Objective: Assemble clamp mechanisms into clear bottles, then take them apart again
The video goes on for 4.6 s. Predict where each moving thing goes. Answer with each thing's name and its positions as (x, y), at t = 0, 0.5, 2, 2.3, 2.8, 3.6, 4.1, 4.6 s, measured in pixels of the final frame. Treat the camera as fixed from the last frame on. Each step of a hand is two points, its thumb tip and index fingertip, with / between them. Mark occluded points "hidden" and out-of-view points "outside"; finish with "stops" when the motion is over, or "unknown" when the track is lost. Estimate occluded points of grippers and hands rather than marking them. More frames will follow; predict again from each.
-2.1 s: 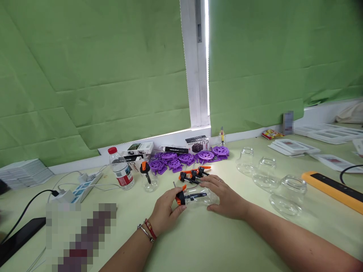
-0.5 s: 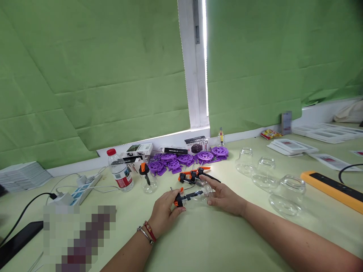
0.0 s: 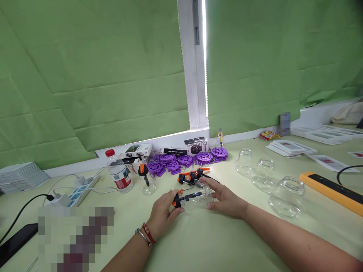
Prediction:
clear bottle: (197, 198) (197, 198) (193, 202) stops
black and orange clamp mechanism: (181, 199) (182, 200) (176, 202) stops
left hand: (183, 209)/(181, 191) (183, 209)/(182, 191) (170, 191)/(171, 194) (171, 189)/(171, 198) (171, 189)/(172, 200) (170, 188)/(170, 200) (172, 189)/(174, 200) (172, 189)/(174, 200)
right hand: (209, 207)/(201, 180) (209, 193)/(201, 178) (205, 215)/(199, 188) (204, 216)/(199, 190) (205, 217)/(201, 191) (207, 215)/(202, 198) (207, 216)/(202, 194) (209, 215)/(203, 192)

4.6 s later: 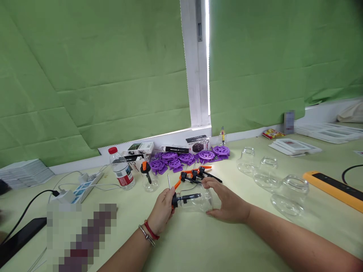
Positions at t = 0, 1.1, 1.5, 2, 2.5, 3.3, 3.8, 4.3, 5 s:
right hand: (211, 212)/(205, 190) (210, 212)/(205, 193) (209, 215)/(202, 184) (207, 201)/(199, 187) (209, 200)/(202, 187) (209, 193)/(200, 182) (208, 196)/(200, 195) (210, 204)/(200, 185) (208, 188)/(201, 190)

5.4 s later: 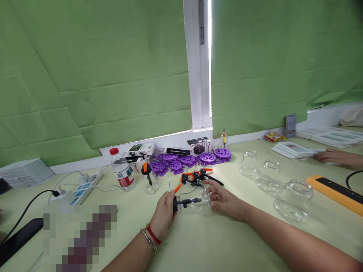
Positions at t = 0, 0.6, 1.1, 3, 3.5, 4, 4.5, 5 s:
right hand: (211, 203)/(203, 185) (210, 204)/(203, 185) (212, 208)/(202, 187) (210, 198)/(201, 186) (211, 199)/(202, 182) (211, 207)/(200, 189) (210, 193)/(216, 211) (208, 197)/(215, 208)

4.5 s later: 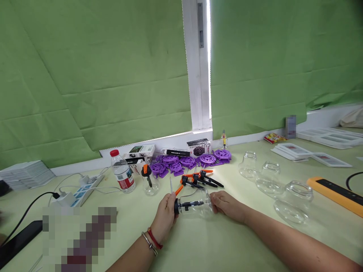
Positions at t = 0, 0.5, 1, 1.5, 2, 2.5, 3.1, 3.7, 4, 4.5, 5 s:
right hand: (210, 194)/(217, 212) (208, 198)/(215, 210) (210, 197)/(203, 187) (210, 208)/(202, 192) (211, 201)/(203, 185) (210, 207)/(202, 188) (211, 205)/(203, 187) (211, 218)/(202, 187) (210, 217)/(202, 187) (210, 217)/(202, 188) (210, 219)/(202, 191)

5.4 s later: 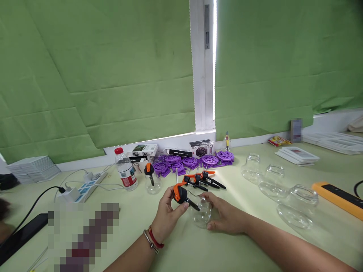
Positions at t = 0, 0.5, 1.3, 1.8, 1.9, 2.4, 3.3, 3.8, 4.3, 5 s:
clear bottle: (198, 210) (177, 203) (169, 178) stops
black and orange clamp mechanism: (183, 196) (173, 187) (168, 167) stops
clear bottle: (297, 207) (297, 207) (297, 207) (297, 207) (297, 207) (297, 207) (242, 189) (237, 192) stops
black and orange clamp mechanism: (191, 181) (191, 181) (191, 181) (191, 181) (191, 181) (191, 181) (191, 181) (188, 184) (183, 206) (177, 199)
left hand: (188, 202)/(183, 190) (177, 193)/(172, 180) (183, 205)/(186, 199) (182, 204)/(181, 193) (181, 204)/(181, 194) (183, 204)/(185, 195) (181, 204)/(185, 194) (180, 202)/(177, 186) (181, 192)/(183, 197) (177, 194)/(177, 190)
right hand: (210, 229)/(200, 196) (210, 229)/(199, 199) (210, 229)/(199, 200) (211, 230)/(199, 201) (211, 229)/(199, 201) (271, 178)/(284, 177) (219, 187)/(215, 179) (207, 195)/(202, 195) (207, 210)/(201, 212) (232, 190)/(237, 170)

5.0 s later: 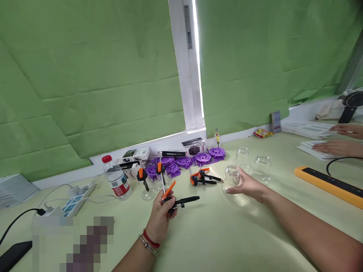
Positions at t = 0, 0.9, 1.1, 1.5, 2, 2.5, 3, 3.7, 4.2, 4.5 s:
clear bottle: (233, 184) (211, 201) (208, 207) (207, 211) (204, 207) (207, 211) (212, 215) (207, 208) (204, 205) (204, 207)
black and orange clamp mechanism: (174, 202) (180, 204) (189, 210) (190, 215) (183, 212) (187, 216) (190, 218) (188, 215) (185, 212) (185, 212)
left hand: (174, 198)/(173, 193) (184, 204)/(179, 195) (195, 212)/(188, 197) (188, 199)/(189, 207) (182, 196)/(181, 205) (182, 197)/(184, 210) (186, 201)/(186, 214) (184, 202)/(184, 213) (180, 198)/(180, 209) (180, 198)/(181, 209)
right hand: (227, 185)/(230, 165) (216, 206)/(210, 187) (211, 215)/(206, 194) (210, 215)/(205, 194) (221, 207)/(210, 196) (222, 237)/(208, 204) (220, 197)/(207, 197) (213, 200)/(204, 191) (220, 213)/(205, 185) (217, 205)/(205, 192)

